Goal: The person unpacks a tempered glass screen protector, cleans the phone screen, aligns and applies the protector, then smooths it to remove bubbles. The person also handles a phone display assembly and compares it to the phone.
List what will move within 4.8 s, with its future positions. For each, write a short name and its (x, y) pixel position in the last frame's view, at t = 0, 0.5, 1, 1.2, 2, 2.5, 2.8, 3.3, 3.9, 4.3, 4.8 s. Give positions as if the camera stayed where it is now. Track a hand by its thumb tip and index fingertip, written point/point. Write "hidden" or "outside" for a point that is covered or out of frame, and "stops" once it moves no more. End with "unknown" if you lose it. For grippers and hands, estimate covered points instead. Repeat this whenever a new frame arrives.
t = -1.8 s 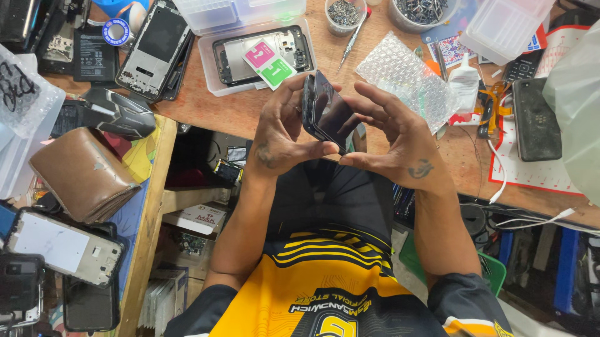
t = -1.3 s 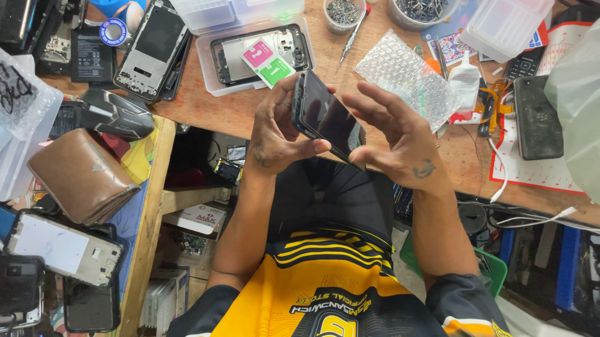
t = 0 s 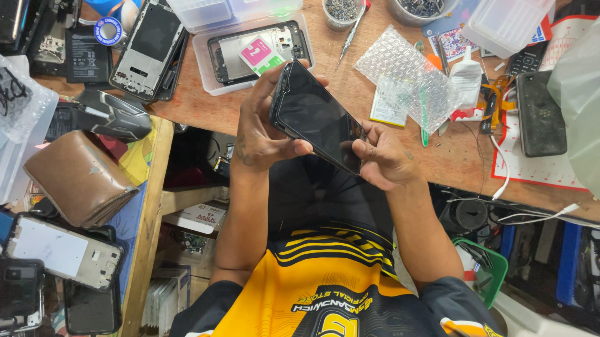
black smartphone with open back: (317, 117) (316, 118) (314, 120) (313, 122) (311, 123) (309, 125) (308, 125) (311, 127) (317, 129) (331, 109) (337, 112)
left hand: (311, 149)/(302, 64) (310, 150)/(299, 64) (307, 157)/(299, 64) (307, 158)/(298, 67) (302, 156)/(297, 69) (300, 157)/(295, 69) (299, 156)/(294, 70) (299, 162)/(298, 72) (302, 170)/(308, 71) (274, 99)/(282, 85) (294, 101)/(293, 95)
right hand: (359, 144)/(340, 123) (358, 149)/(341, 124) (356, 153)/(334, 125) (356, 155)/(332, 127) (353, 156)/(329, 126) (352, 156)/(329, 130) (351, 157)/(330, 133) (349, 158)/(329, 136) (350, 159)/(337, 137) (355, 146)/(358, 128) (356, 143)/(361, 126)

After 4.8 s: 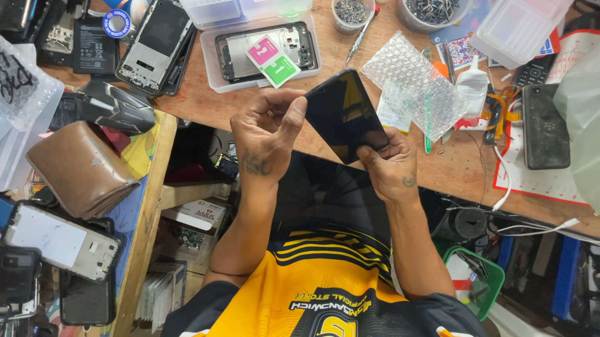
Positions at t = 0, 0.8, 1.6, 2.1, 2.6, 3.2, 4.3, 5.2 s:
black smartphone with open back: (345, 116) (345, 119) (341, 127) (339, 121) (359, 103) (377, 96) (368, 99) (352, 109)
left hand: (304, 103)/(303, 97) (303, 106)/(301, 89) (330, 98)/(336, 89) (330, 82)/(330, 63) (311, 94)/(313, 91) (350, 104)/(351, 102) (338, 82)/(338, 76) (339, 75)/(332, 46)
right hand: (362, 148)/(368, 130) (361, 152)/(368, 132) (359, 155)/(367, 144) (358, 154)/(365, 138) (376, 143)/(379, 124) (389, 137)/(384, 119) (377, 140)/(381, 124) (364, 149)/(373, 133)

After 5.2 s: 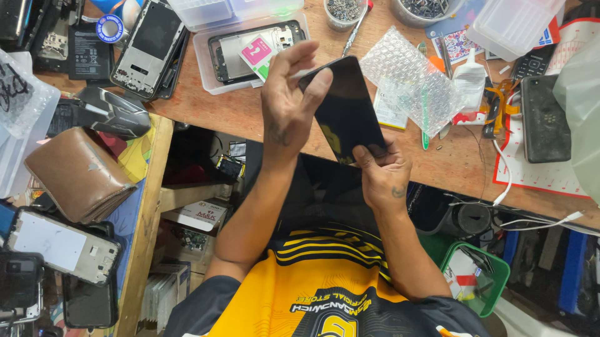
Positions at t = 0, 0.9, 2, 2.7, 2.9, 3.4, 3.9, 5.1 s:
black smartphone with open back: (344, 110) (337, 121) (364, 97) (357, 95) (350, 103) (324, 107) (322, 109) (334, 127)
left hand: (326, 77)/(318, 48) (335, 80)/(341, 74) (358, 136)/(347, 128) (346, 132)/(330, 123) (342, 129)/(338, 111) (328, 127)/(335, 117) (315, 113)/(324, 107) (340, 129)/(338, 132)
right hand: (356, 149)/(366, 133) (354, 158)/(362, 138) (379, 135)/(383, 121) (369, 134)/(379, 128) (363, 134)/(375, 131) (347, 144)/(347, 134) (332, 166)/(343, 141) (355, 136)/(359, 127)

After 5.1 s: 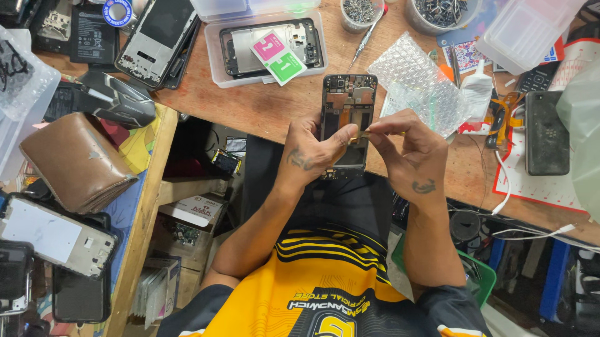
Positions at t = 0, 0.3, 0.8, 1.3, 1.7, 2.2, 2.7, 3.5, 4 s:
left hand: (353, 129)/(349, 131) (356, 135)/(356, 125) (355, 138)/(357, 127) (353, 138)/(355, 127) (355, 133)/(357, 123) (354, 134)/(355, 124) (356, 132)/(357, 121) (352, 137)/(350, 111) (349, 127)/(347, 110)
right hand: (369, 137)/(375, 128) (372, 123)/(375, 115) (368, 121)/(371, 113) (366, 119)/(400, 88) (369, 126)/(383, 94) (365, 131)/(379, 103) (365, 130)/(378, 106) (364, 133)/(374, 89) (353, 139)/(366, 94)

